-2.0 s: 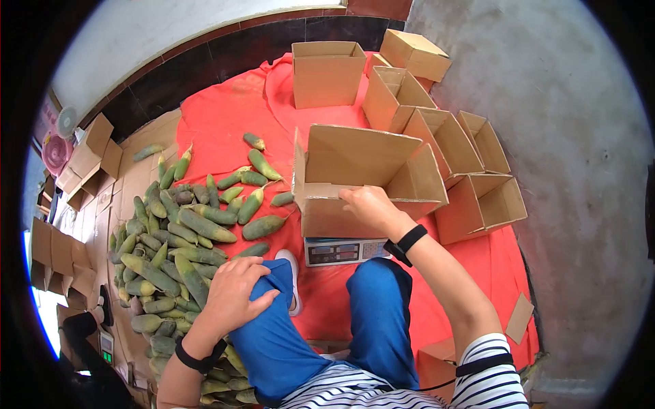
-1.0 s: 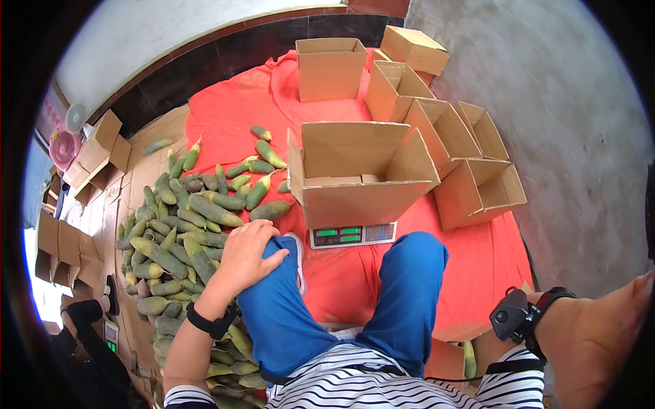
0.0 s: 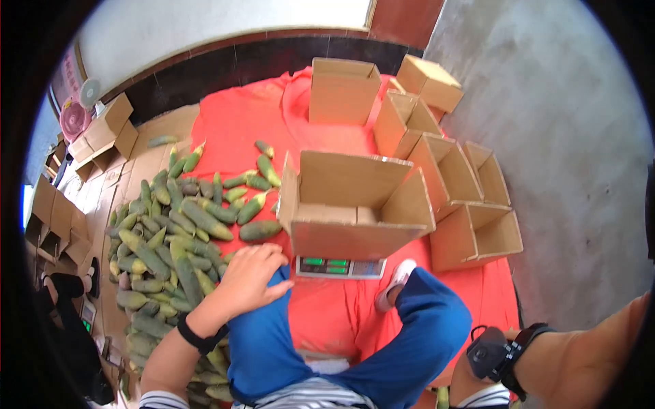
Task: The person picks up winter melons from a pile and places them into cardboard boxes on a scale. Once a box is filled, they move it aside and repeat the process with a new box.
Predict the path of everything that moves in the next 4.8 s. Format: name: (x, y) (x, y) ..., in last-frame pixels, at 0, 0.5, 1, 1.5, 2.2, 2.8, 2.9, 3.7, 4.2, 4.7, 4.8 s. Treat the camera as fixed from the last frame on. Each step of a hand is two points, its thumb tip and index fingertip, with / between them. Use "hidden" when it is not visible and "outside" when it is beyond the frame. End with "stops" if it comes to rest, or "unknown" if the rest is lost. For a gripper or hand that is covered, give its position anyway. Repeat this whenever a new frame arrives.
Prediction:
long green melon: (185, 271) (185, 271) (185, 271) (183, 263) (293, 186) (361, 223) (360, 227) (346, 236) stops
left hand: (287, 286)/(282, 265) (291, 274)/(293, 261) (195, 289)/(183, 283) (198, 282)/(180, 277) (270, 230)/(264, 186) (352, 232)/(350, 217) (352, 235)/(352, 222) (218, 258)/(215, 251) (207, 285)/(195, 280) (211, 295)/(202, 290) (200, 281)/(190, 276)

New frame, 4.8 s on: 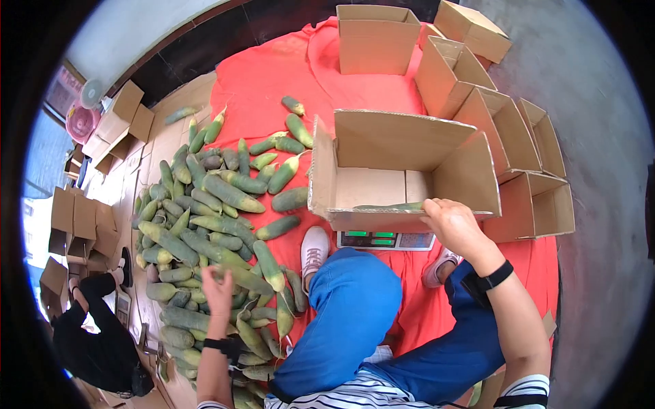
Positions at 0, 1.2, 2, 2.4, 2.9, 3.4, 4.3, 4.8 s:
curved green melon: (244, 278) (397, 182) (397, 182) (397, 182) (397, 182) (397, 182) hidden hidden
green melon with pale end: (269, 266) (262, 267) (305, 165) (395, 192) stops
plump green melon: (285, 312) (285, 312) (285, 312) (285, 312) (285, 305) (283, 300) (398, 171) (398, 171)
left hand: (228, 272)/(216, 268) (276, 278)/(256, 279) (299, 207)/(278, 170) (293, 207)/(280, 186) (293, 323)/(276, 319) (285, 307)/(284, 310) (380, 205)/(384, 158) (291, 332)/(285, 319)

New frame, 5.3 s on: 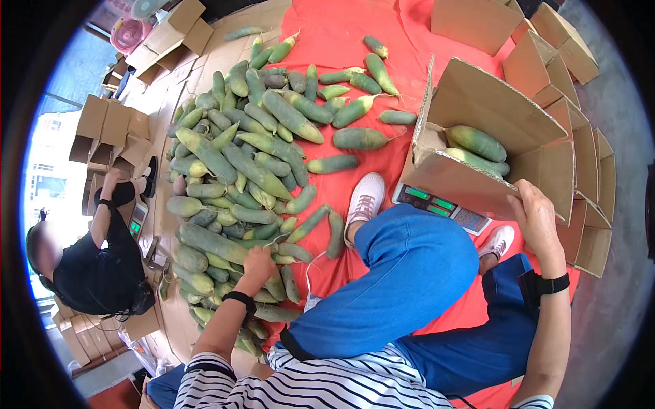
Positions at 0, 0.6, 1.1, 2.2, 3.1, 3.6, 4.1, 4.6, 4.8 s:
yellowish green melon: (272, 282) (278, 280) (339, 93) (454, 131) stops
slender green melon: (308, 224) (308, 224) (308, 224) (308, 224) (317, 220) (344, 94) (469, 149) stops
left hand: (274, 263)/(267, 253) (276, 263)/(271, 263) (223, 144)/(222, 131) (304, 263)/(299, 254) (319, 226)/(315, 215) (382, 112)/(322, 52) (334, 218)/(326, 210) (341, 251)/(328, 242) (331, 243)/(325, 240)

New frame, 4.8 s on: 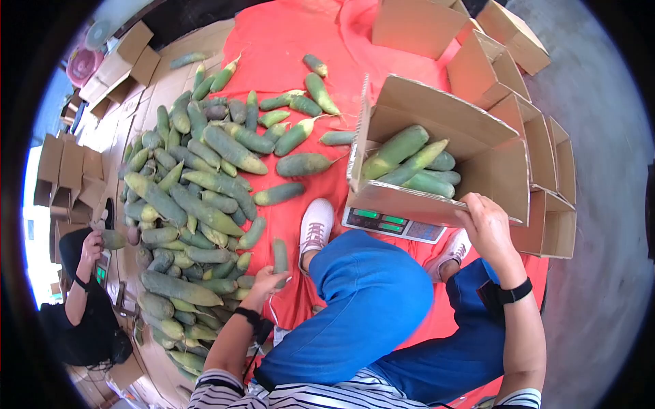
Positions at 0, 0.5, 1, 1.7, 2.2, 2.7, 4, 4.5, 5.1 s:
small curved green melon: (280, 260) (436, 139) (437, 174) stops
tapered green melon: hidden hidden hidden (286, 209) (293, 210) (280, 224) hidden hidden hidden
dark green melon: hidden hidden hidden (212, 236) (212, 236) (212, 236) (212, 236) (213, 236) (271, 175)
left hand: (288, 274)/(281, 272) (424, 193)/(424, 130) (300, 272)/(293, 259) (275, 257)/(266, 245) (286, 233)/(275, 216) (265, 248)/(264, 238) (273, 263)/(265, 252) (218, 229)/(214, 238) (306, 192)/(274, 151)

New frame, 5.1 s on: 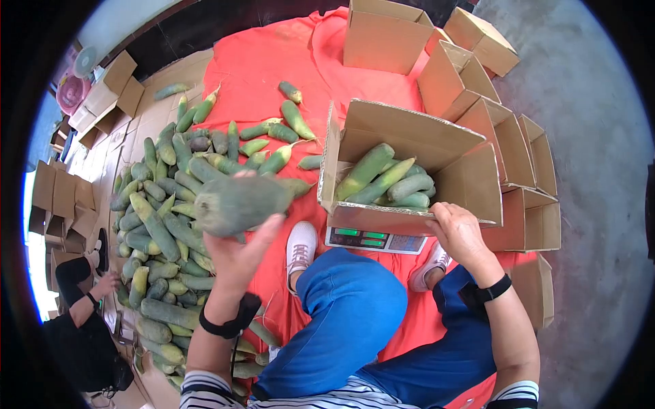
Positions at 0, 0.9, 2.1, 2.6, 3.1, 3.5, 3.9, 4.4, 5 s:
open cardboard box: (530, 289) (530, 289) (530, 289) (530, 289) (530, 289) (530, 289) (530, 289) (521, 299) (513, 290)
large green melon: (172, 314) (172, 314) (243, 99) (413, 182) stops
left hand: (277, 215)/(248, 182) (237, 255)/(234, 253) (346, 188)/(323, 112) (400, 313)/(409, 266) (329, 312)/(326, 276) (319, 313)/(316, 278) (313, 308)/(314, 279) (309, 306)/(308, 281) (295, 304)/(292, 276)
right hand: (429, 224)/(438, 217) (431, 226)/(438, 220) (433, 222)/(441, 220) (434, 223)/(438, 221) (482, 216)/(489, 201) (543, 291)/(548, 285) (511, 338)/(497, 348) (505, 310)/(495, 310) (512, 311)/(504, 312)

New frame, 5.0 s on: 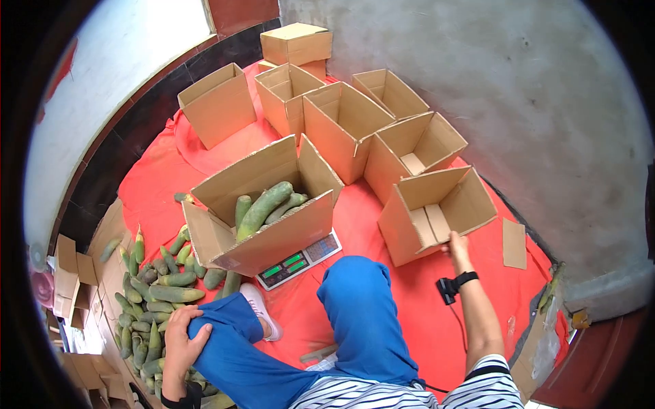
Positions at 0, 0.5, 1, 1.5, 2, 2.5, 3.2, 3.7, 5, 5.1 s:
open cardboard box: (264, 207) (264, 207) (265, 209) (278, 215) (441, 305) (474, 351) (455, 352) (455, 352) hidden hidden
open cardboard box: (437, 215) (437, 201) (445, 198) (445, 198) (445, 198) (445, 198) (412, 224) (393, 231) (254, 207) (254, 205)
left hand: (207, 330)/(196, 314) (189, 228)/(181, 218) (206, 233)/(206, 240) (208, 232)/(213, 231) (389, 291)/(385, 290) (374, 302)/(367, 295) (209, 324)/(198, 313) (208, 326)/(195, 314) (202, 309)/(201, 310) (215, 312)/(211, 311)
right hand: (451, 231)/(445, 237) (459, 196)/(463, 190) (317, 174)/(334, 173) (337, 188)/(350, 193) (483, 335)/(481, 342) (525, 354)/(527, 354) (382, 246)/(395, 250) (401, 266)/(403, 258) (268, 228)/(269, 222) (267, 231)/(269, 226)

